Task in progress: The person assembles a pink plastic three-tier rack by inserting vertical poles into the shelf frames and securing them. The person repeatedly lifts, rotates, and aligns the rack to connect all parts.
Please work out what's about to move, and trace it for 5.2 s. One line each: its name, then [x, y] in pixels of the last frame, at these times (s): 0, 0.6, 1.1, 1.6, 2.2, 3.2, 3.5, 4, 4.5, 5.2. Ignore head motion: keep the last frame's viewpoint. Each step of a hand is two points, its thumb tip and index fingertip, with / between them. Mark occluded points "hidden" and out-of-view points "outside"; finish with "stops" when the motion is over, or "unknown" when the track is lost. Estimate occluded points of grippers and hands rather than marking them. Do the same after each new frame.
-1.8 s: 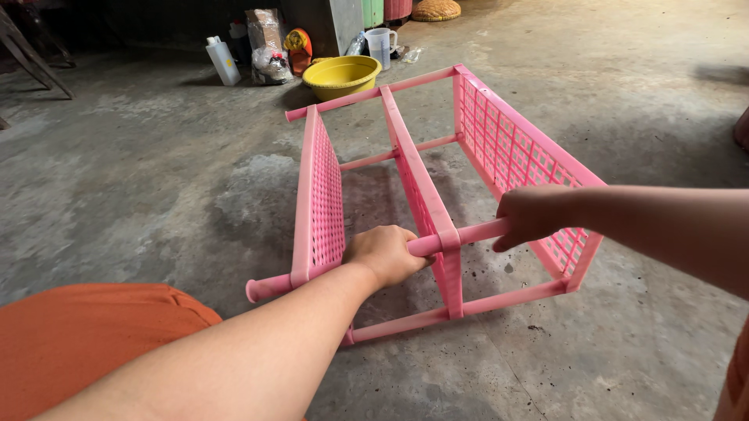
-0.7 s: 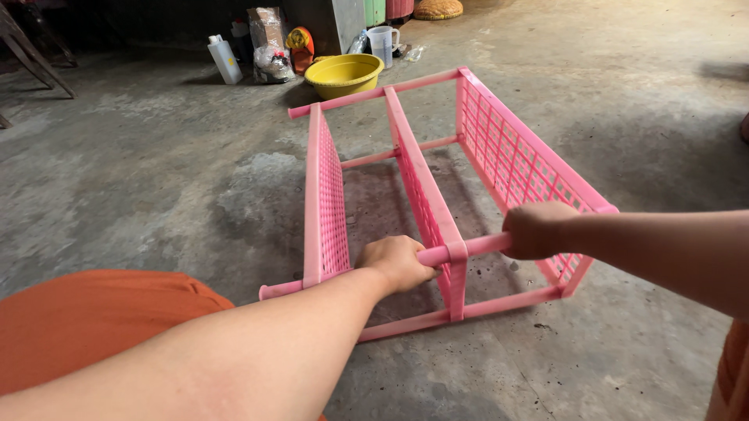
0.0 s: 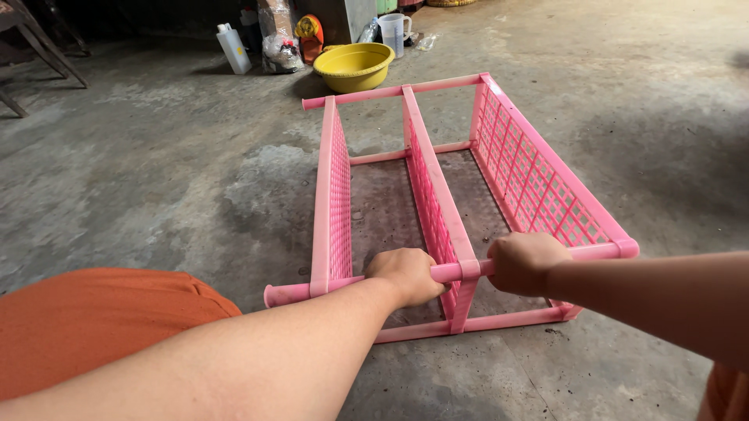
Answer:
left hand: [444, 290]/[436, 281] [438, 289]/[433, 280] [443, 282]/[430, 281] [440, 287]/[432, 282] [468, 283]/[430, 288] stops
right hand: [498, 273]/[505, 277] [496, 274]/[499, 276] [483, 275]/[471, 259] [493, 221]/[504, 195] [597, 133]/[600, 130] [593, 184]/[572, 224] [647, 154]/[653, 184] [631, 160]/[637, 185] [608, 175]/[609, 204] [615, 164]/[623, 188]

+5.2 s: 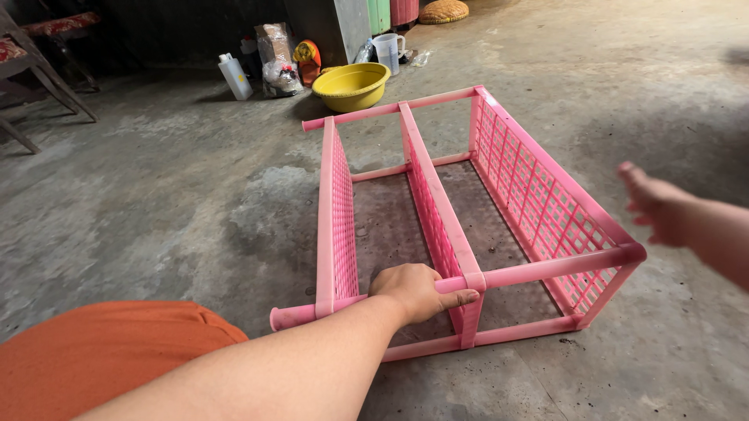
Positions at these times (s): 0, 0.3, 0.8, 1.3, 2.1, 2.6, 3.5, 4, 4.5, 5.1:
pink plastic three-tier rack: [440, 227] [439, 227] [442, 229] [442, 228] [442, 230] [438, 230] [471, 225] [489, 212] [496, 207] [492, 212]
left hand: [476, 301]/[439, 306] [478, 302]/[441, 306] [482, 303]/[444, 306] [481, 302]/[442, 306] [478, 304]/[439, 306] [478, 303]/[440, 305] [364, 281]/[361, 320] [377, 195]/[383, 228] [338, 160]/[368, 184] [438, 297]/[377, 282]
right hand: [621, 168]/[632, 191] [580, 200]/[599, 201] [488, 313]/[511, 300] [507, 306]/[522, 299] [498, 289]/[513, 292] [499, 288]/[512, 291] [548, 292]/[559, 280] [486, 262]/[473, 176] [479, 259]/[490, 255] [477, 269]/[484, 262]

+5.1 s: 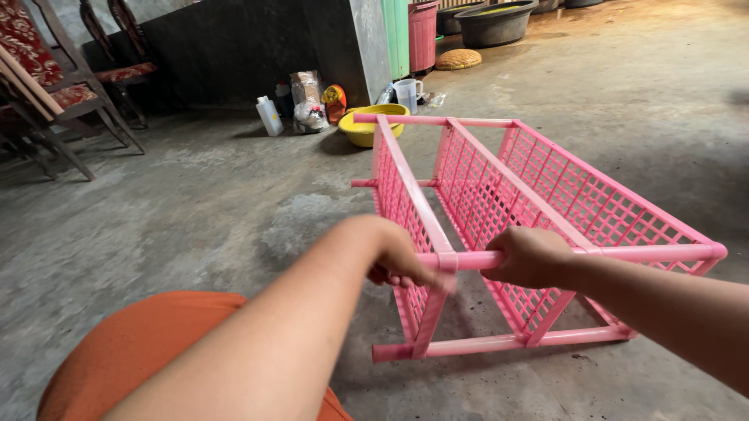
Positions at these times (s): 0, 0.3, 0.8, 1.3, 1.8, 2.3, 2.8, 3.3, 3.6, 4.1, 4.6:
pink plastic three-tier rack: [497, 222] [499, 225] [500, 223] [500, 222] [503, 225] [504, 223] [502, 220] [509, 216] [500, 204] stops
left hand: [451, 294]/[396, 284] [452, 302]/[402, 289] [450, 304]/[427, 314] [439, 313]/[422, 315] [450, 318]/[425, 316] [474, 315]/[423, 308] [469, 306]/[429, 284] [449, 186]/[438, 198] [475, 62]/[453, 108] outside/[467, 18] outside/[465, 24]
right hand: [485, 274]/[492, 269] [494, 277]/[498, 273] [501, 282]/[501, 276] [502, 287]/[502, 280] [507, 285]/[506, 277] [511, 290]/[510, 281] [512, 287]/[512, 279] [495, 239]/[504, 233] [478, 198]/[489, 203] [481, 197]/[495, 209] [480, 195]/[490, 204]

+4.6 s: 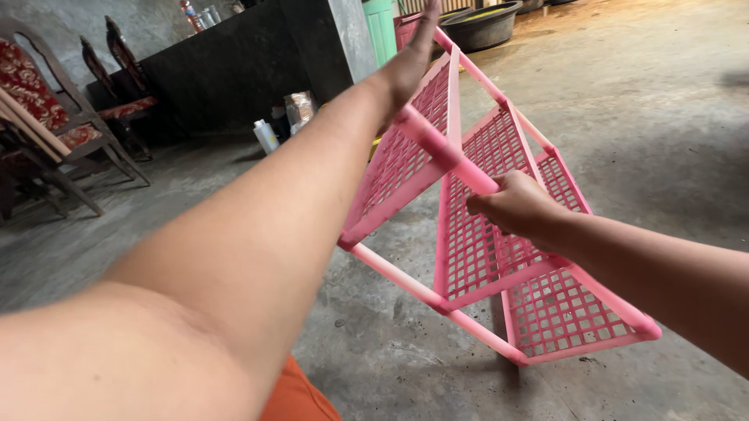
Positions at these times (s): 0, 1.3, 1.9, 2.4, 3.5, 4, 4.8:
left hand: [448, 18]/[439, 44] [422, 71]/[430, 92] [428, 71]/[439, 76] [395, 87]/[402, 92] [408, 63]/[410, 82] [403, 75]/[403, 90] [407, 76]/[404, 89]

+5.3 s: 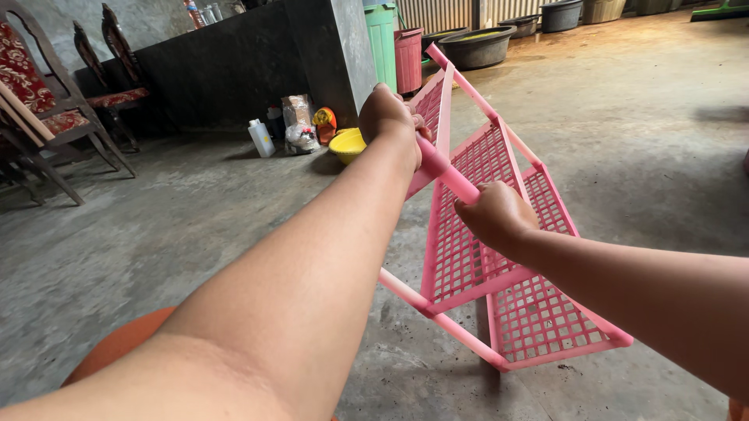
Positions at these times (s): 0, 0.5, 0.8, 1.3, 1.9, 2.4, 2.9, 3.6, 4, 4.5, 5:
left hand: [392, 94]/[399, 101] [401, 87]/[401, 97] [401, 90]/[400, 99] [391, 97]/[395, 102] [402, 87]/[406, 96] [416, 80]/[410, 92] [411, 76]/[404, 99] [411, 81]/[409, 98] [422, 77]/[417, 98] [414, 87]/[413, 100] [423, 80]/[423, 95]
right hand: [460, 205]/[474, 216] [460, 215]/[479, 228] [459, 213]/[475, 226] [458, 206]/[471, 214] [464, 207]/[479, 218] [461, 215]/[486, 226] [460, 219]/[486, 228] [460, 217]/[484, 226] [464, 220]/[488, 231] [464, 215]/[485, 229] [467, 213]/[489, 227]

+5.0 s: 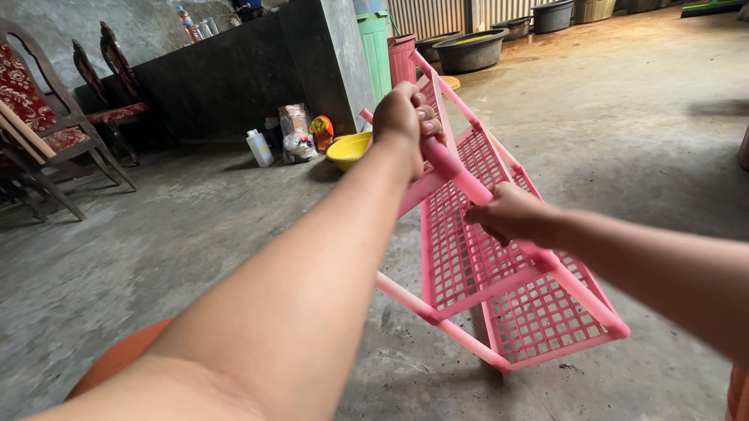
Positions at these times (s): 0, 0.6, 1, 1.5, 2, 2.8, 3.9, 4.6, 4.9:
pink plastic three-tier rack: [472, 223] [471, 223] [472, 222] [472, 222] [473, 225] [471, 222] [458, 239] [452, 246] [454, 248]
left hand: [415, 85]/[416, 100] [413, 84]/[412, 101] [406, 86]/[413, 101] [418, 84]/[416, 99] [423, 79]/[418, 100] [420, 85]/[421, 98] [400, 121]/[388, 116] [451, 122]/[450, 127] [457, 125]/[461, 131]
right hand: [466, 216]/[488, 229] [467, 215]/[486, 228] [467, 210]/[485, 223] [469, 217]/[493, 227] [470, 220]/[492, 228] [467, 211]/[488, 223] [543, 154]/[551, 165] [406, 256]/[406, 253] [402, 252]/[414, 262]

